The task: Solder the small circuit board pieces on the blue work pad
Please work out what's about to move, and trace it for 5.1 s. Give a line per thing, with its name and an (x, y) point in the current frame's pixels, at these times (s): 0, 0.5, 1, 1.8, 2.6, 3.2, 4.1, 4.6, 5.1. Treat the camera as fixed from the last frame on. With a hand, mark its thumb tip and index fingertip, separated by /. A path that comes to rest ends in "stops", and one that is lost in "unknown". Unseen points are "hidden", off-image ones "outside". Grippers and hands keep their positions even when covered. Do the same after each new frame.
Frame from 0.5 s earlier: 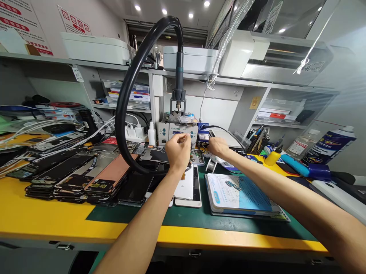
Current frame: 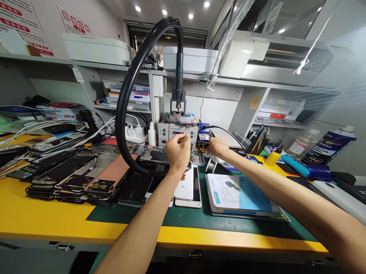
metal tweezers: (212, 135) (213, 136) (213, 136) (264, 161) (266, 162) (255, 168) (258, 169) (254, 169) (253, 170)
small desoldering wick spool: hidden hidden hidden hidden (214, 168) (219, 179) (214, 169) (221, 177) (222, 177)
left hand: (189, 135)/(186, 133) (189, 134)/(186, 134) (189, 134)/(187, 134) (204, 141)/(202, 146) (229, 171)/(227, 174) (232, 185)/(235, 188) (234, 173)/(230, 181) (240, 182)/(237, 188) (242, 180)/(241, 188)

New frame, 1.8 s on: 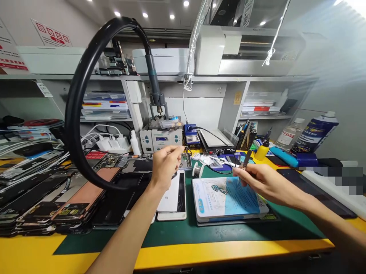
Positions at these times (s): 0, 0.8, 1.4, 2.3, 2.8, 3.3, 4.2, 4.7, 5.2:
metal tweezers: (246, 161) (247, 162) (237, 170) (240, 171) (236, 171) (235, 172) (235, 172) (239, 169) (242, 169)
small desoldering wick spool: hidden (196, 174) (202, 186) (194, 177) (202, 184) stops
left hand: (184, 146)/(183, 152) (212, 175)/(211, 179) (215, 191)/(218, 194) (216, 178)/(212, 187) (222, 187)/(219, 195) (224, 186)/(223, 194) (224, 189)/(222, 195) (221, 194)/(221, 196) (223, 191)/(220, 196)
right hand: (234, 173)/(245, 186) (232, 168)/(231, 172) (227, 179)/(226, 182) (230, 179)/(233, 184) (229, 176)/(230, 183) (229, 176)/(230, 182) (229, 178)/(231, 184) (231, 177)/(232, 185) (233, 177)/(236, 182)

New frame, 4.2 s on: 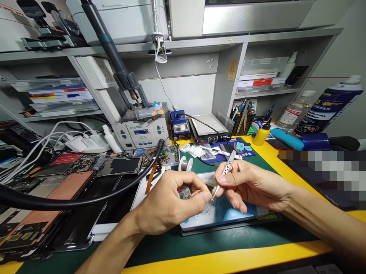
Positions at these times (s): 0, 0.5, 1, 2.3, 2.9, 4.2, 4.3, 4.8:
metal tweezers: (225, 172) (230, 169) (234, 168) (270, 220) (260, 188) (232, 173) (230, 174) (229, 176)
small desoldering wick spool: (184, 193) (185, 193) (185, 192) (180, 184) (181, 187) (186, 198) (186, 199) (187, 201)
left hand: (210, 197)/(207, 204) (206, 202)/(206, 205) (208, 198)/(205, 204) (200, 187)/(198, 192) (204, 190)/(200, 196) (211, 207)/(208, 214) stops
right hand: (217, 180)/(220, 188) (219, 180)/(221, 190) (221, 181)/(225, 185) (225, 198)/(209, 197) (224, 195)/(217, 196) (220, 187)/(222, 195) (221, 188)/(223, 196) (221, 190)/(224, 198)

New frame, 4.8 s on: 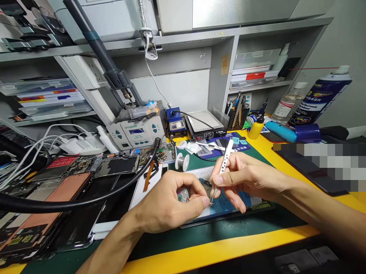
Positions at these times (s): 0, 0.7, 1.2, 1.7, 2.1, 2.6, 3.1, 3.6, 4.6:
metal tweezers: (222, 169) (217, 178) (258, 160) (234, 216) (233, 214) (215, 190) (220, 176) (258, 174) (234, 215)
small desoldering wick spool: (182, 196) (184, 201) (177, 185) (174, 181) (176, 183) (183, 195) (185, 210) (175, 189) (175, 186)
left hand: (208, 201)/(203, 209) (210, 206)/(211, 215) (202, 180)/(197, 189) (194, 172)/(193, 181) (194, 173)/(194, 183) (196, 186)/(201, 192) (209, 208)/(212, 218) (202, 181)/(199, 192) (198, 176)/(196, 187)
right hand: (214, 184)/(218, 191) (214, 182)/(216, 192) (226, 174)/(223, 171) (230, 205)/(207, 191) (231, 203)/(206, 190) (222, 193)/(210, 191) (218, 183)/(215, 189) (234, 184)/(228, 179) (235, 214)/(207, 201)

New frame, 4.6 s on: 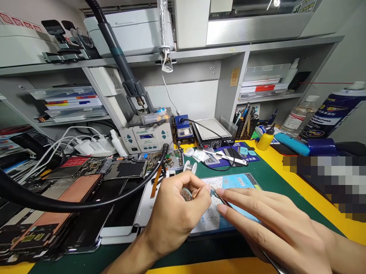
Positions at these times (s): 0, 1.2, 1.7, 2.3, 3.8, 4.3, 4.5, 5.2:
metal tweezers: (249, 232) (237, 185) (251, 232) (248, 235) (249, 178) (248, 172) (283, 224) (247, 234)
small desoldering wick spool: (186, 195) (190, 210) (182, 189) (182, 189) (189, 207) (187, 203) (181, 189) (183, 189)
left hand: (210, 187)/(208, 198) (216, 213)/(216, 223) (206, 185)/(201, 196) (204, 183)/(198, 197) (212, 203)/(212, 214) (213, 200)/(210, 212) (206, 184)/(200, 196) (206, 185)/(199, 198)
right hand: (249, 231)/(219, 214) (232, 185)/(230, 194) (252, 223)/(225, 212) (253, 237)/(219, 214) (231, 192)/(227, 196) (236, 183)/(231, 185) (248, 206)/(232, 205) (256, 234)/(218, 214)

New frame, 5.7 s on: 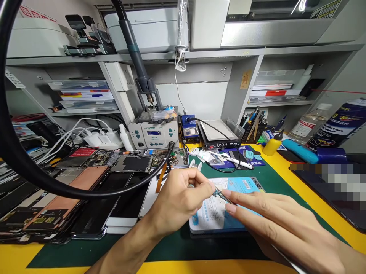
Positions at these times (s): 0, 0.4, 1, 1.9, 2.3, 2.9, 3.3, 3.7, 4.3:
metal tweezers: (260, 236) (285, 200) (259, 175) (268, 230) (275, 232) (276, 232) (285, 232) (294, 224) (271, 179)
small desoldering wick spool: (191, 186) (199, 204) (197, 202) (192, 188) (191, 187) (193, 186) (192, 187) (193, 189) (194, 192)
left hand: (214, 187)/(209, 196) (212, 194)/(217, 200) (220, 199)/(219, 209) (215, 178)/(211, 193) (217, 178)/(210, 195) (219, 179)/(210, 196) (218, 179)/(211, 195) (218, 183)/(212, 197) (222, 189)/(214, 200)
right hand: (255, 220)/(229, 212) (242, 204)/(232, 198) (246, 187)/(238, 187) (253, 211)/(232, 202) (252, 210)/(233, 203) (251, 210)/(234, 205) (250, 211)/(236, 205) (249, 207)/(239, 201) (246, 184)/(239, 182)

